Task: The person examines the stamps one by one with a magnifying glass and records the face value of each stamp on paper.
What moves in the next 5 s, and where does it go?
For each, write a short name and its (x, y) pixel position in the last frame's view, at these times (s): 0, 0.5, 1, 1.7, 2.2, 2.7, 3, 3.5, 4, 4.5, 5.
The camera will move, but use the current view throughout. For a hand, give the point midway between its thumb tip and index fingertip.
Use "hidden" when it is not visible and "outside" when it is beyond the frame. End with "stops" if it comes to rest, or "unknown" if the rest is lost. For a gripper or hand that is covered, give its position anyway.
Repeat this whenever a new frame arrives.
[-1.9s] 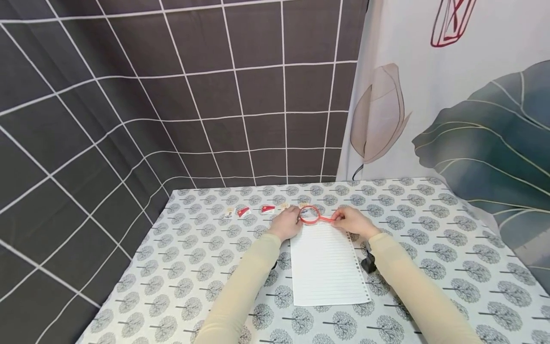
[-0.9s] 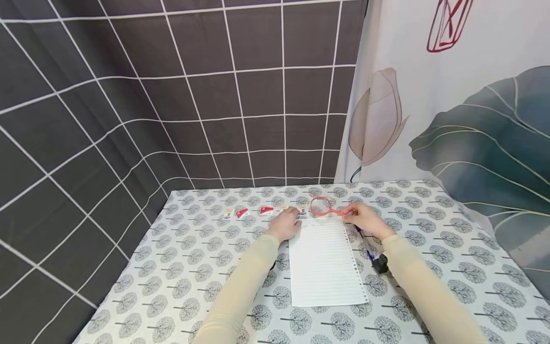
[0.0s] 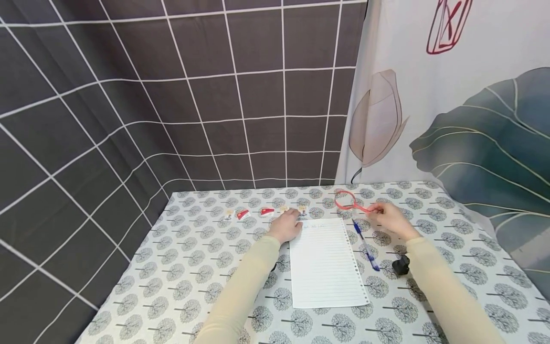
red magnifying glass: (352, 204) (366, 206) (374, 208) (376, 213) (379, 214) (381, 215) (381, 214) (381, 214) (381, 214) (378, 211) (378, 211)
left hand: (305, 218) (305, 218) (305, 218) (305, 217) (305, 217) (305, 217) (305, 217) (305, 217) (306, 216) (310, 218) (318, 226)
right hand: (372, 215) (386, 218) (394, 221) (398, 225) (401, 227) (403, 227) (403, 228) (403, 228) (404, 225) (401, 216) (385, 218)

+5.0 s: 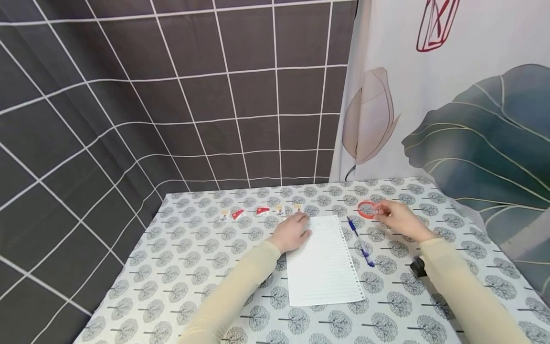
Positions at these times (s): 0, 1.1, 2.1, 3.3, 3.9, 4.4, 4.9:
blue ballpoint pen: (360, 242) (361, 243) (353, 243) (334, 217) (338, 202) (346, 195) (364, 203)
left hand: (314, 224) (310, 237) (313, 243) unknown
right hand: (379, 214) (359, 227) (357, 228) (357, 225) (355, 220) (351, 219) (350, 217)

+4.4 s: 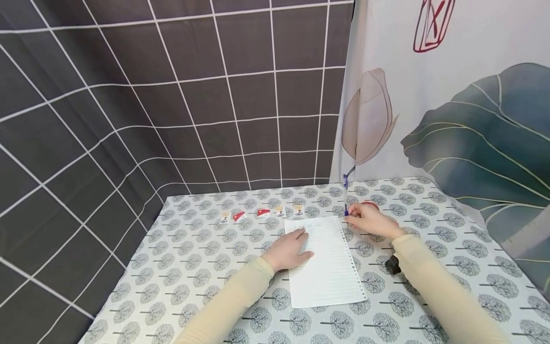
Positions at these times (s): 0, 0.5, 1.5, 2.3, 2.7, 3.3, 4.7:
blue ballpoint pen: (346, 196) (364, 203) (345, 207) stops
right hand: (351, 219) (350, 218) (335, 218) stops

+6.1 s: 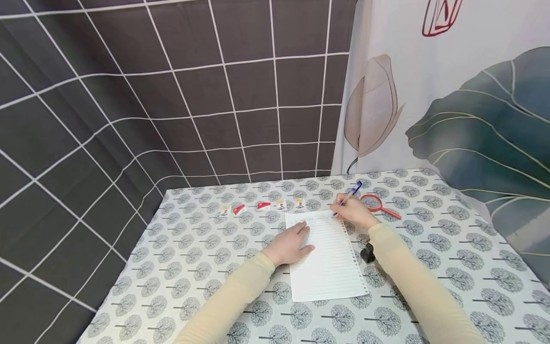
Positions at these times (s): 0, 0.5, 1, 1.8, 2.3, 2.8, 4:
blue ballpoint pen: (348, 198) (351, 196) (352, 198) (362, 200) (365, 207) (362, 220) hidden
right hand: (340, 209) (342, 207) (342, 205) (350, 202) (354, 206) (355, 214) unknown

